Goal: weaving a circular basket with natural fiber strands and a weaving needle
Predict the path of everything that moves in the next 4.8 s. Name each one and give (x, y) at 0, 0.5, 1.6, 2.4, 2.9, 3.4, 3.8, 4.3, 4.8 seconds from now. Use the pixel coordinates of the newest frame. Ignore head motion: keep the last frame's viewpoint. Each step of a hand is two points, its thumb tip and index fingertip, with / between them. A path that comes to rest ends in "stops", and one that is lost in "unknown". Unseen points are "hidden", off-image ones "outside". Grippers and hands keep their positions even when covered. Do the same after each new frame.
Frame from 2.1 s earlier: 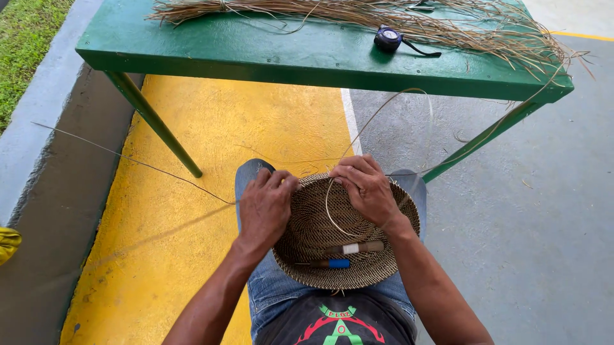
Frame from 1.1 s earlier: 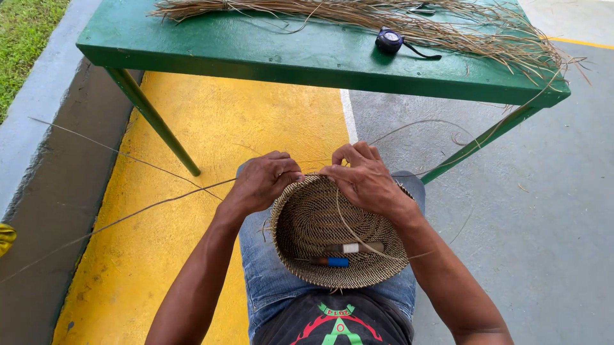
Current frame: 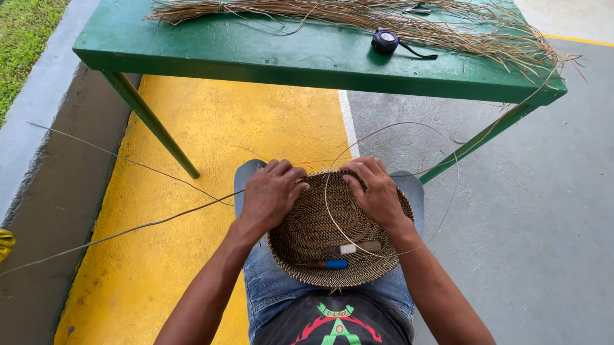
pale weaving fiber strand: (327, 205) (335, 161) (309, 102) (312, 101) (315, 118) (287, 205) (335, 191) (334, 186) (330, 166)
long dark fiber strand: (139, 227) (140, 220) (143, 213) (143, 212) (142, 213) (142, 218) (142, 223) (143, 222) (146, 218)
left hand: (309, 187)/(303, 177) (313, 177)/(315, 170) (308, 179)/(320, 160) (310, 178)/(320, 155) (311, 178)/(319, 159) (313, 178)/(306, 179) (310, 178)/(314, 165) (309, 178)/(315, 165) (311, 181)/(311, 175)
right hand: (345, 179)/(343, 168) (326, 181)/(327, 174) (319, 183)/(324, 174) (316, 191)/(322, 191) (321, 193)/(318, 191) (307, 156)/(301, 147) (323, 153)/(323, 151) (319, 161)/(319, 161) (317, 203)/(317, 191)

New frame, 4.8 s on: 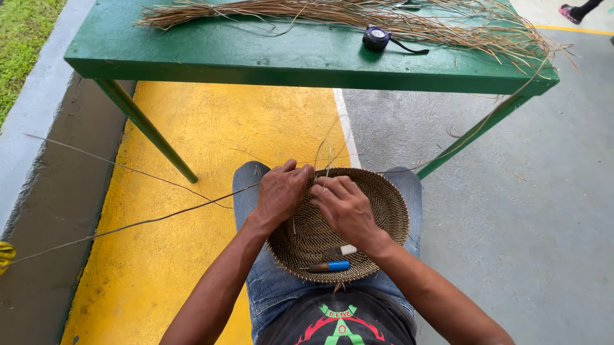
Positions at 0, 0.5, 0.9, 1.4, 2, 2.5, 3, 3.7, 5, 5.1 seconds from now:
pale weaving fiber strand: (325, 165) (316, 178) (308, 220) (322, 202) (362, 98) (349, 88) (305, 106) (297, 105) (344, 193) (341, 191)
long dark fiber strand: (142, 222) (140, 222) (141, 218) (139, 212) (132, 229) (134, 235) (137, 227) (137, 228) (131, 240) (131, 244)
left hand: (307, 180)/(307, 174) (307, 182)/(304, 178) (308, 172)/(301, 174) (310, 168)/(303, 167) (303, 177)/(304, 172) (301, 179)/(313, 162) (303, 173)/(309, 162) (304, 178)/(309, 162) (304, 183)/(305, 175) (303, 183)/(304, 175)
right hand: (313, 202)/(313, 190) (307, 223)/(302, 209) (282, 284)/(292, 283) (350, 185)/(336, 182) (320, 178)/(319, 174) (313, 152)/(315, 151) (309, 179)/(316, 169) (305, 189)/(305, 180) (315, 153)/(315, 149) (314, 154)/(314, 150)

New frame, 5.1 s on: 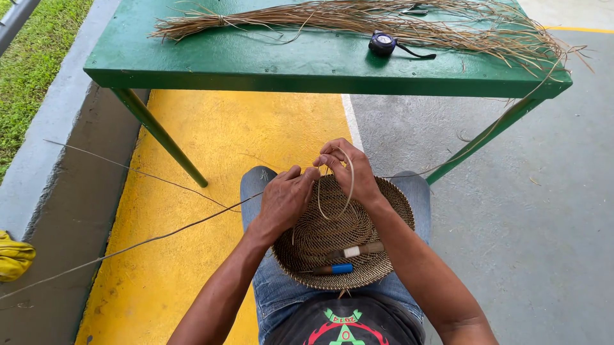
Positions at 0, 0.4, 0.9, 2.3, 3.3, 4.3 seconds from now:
pale weaving fiber strand: (350, 192) (345, 194) (335, 205) (318, 217) (325, 106) (305, 121)
long dark fiber strand: (149, 241) (148, 238) (148, 236) (154, 232) (149, 243) (158, 232)
right hand: (323, 156)/(323, 152) (321, 162)/(321, 157) (333, 170)/(337, 152) (318, 271)/(308, 260) (316, 165)/(316, 165) (316, 186)/(321, 184)

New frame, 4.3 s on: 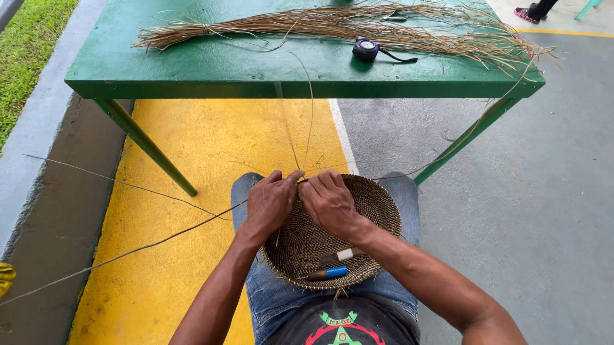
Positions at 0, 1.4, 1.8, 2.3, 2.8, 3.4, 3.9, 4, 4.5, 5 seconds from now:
pale weaving fiber strand: (288, 129) (300, 240) (292, 213) (333, 200) (332, 201) (320, 200) (318, 199) (316, 199) (310, 204) (292, 217)
left hand: (299, 185)/(301, 172) (294, 185)/(297, 170) (304, 192)/(309, 175) (303, 193)/(303, 182) (302, 193)/(301, 182) (300, 194)/(299, 185) (301, 195)/(298, 187) (301, 195)/(298, 188) (298, 194)/(296, 185) (296, 187)/(292, 184)
right hand: (302, 194)/(307, 191) outside/(297, 343) (296, 159)/(291, 151) (309, 167)/(309, 163) (308, 171)/(308, 165) (303, 182)/(305, 174) (303, 184)/(302, 170) (302, 183)/(301, 171) (321, 173)/(322, 156) (303, 240)/(301, 239)

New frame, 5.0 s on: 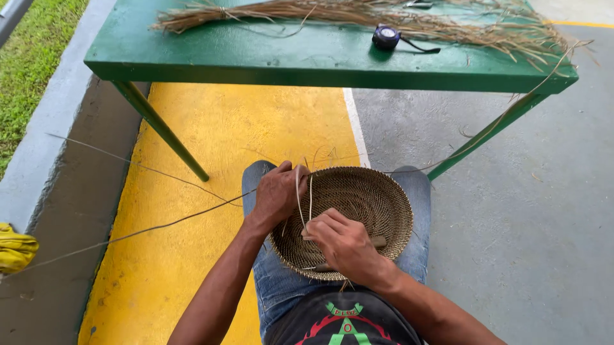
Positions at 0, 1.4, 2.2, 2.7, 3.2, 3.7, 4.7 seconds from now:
round woven basket: (341, 224) (341, 226) (333, 213) (335, 216) stops
pale weaving fiber strand: (302, 209) (317, 198) (322, 208) (325, 208) (320, 210) (317, 212) (310, 215)
long dark fiber strand: (149, 230) (156, 225) (165, 184) (163, 189) (163, 187) (158, 159) (160, 192)
left hand: (307, 179)/(303, 176) (306, 182)/(302, 177) (334, 162)/(328, 157) (307, 159)/(303, 149) (289, 181)/(280, 173) (289, 161)/(290, 160) (293, 167)/(280, 164)
right hand: (312, 233)/(310, 231) (321, 237)/(318, 223) (383, 178)/(387, 169) (342, 170)/(346, 165) (337, 172)/(340, 167) stops

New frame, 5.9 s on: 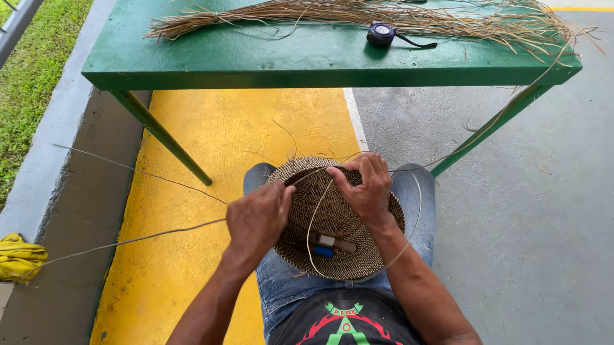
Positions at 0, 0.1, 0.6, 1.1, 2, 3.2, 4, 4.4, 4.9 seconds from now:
long dark fiber strand: (158, 234) (159, 243) (152, 228) (149, 241) (151, 251) (158, 270) (152, 250) (156, 257) (156, 282)
left hand: (295, 189)/(280, 197) (298, 198)/(284, 209) (289, 188)/(275, 192) (289, 189)/(270, 202) (301, 185)/(284, 198) (309, 180)/(290, 180) (297, 183)/(298, 169) (301, 181)/(293, 175) (298, 197)/(285, 193)
right hand: (330, 171)/(348, 169) (328, 171)/(347, 169) (318, 176)/(326, 164) (316, 177)/(322, 171) (320, 175)/(327, 172) (318, 172)/(325, 169) (336, 175)/(339, 169) (340, 175)/(345, 163) (327, 182)/(323, 177)

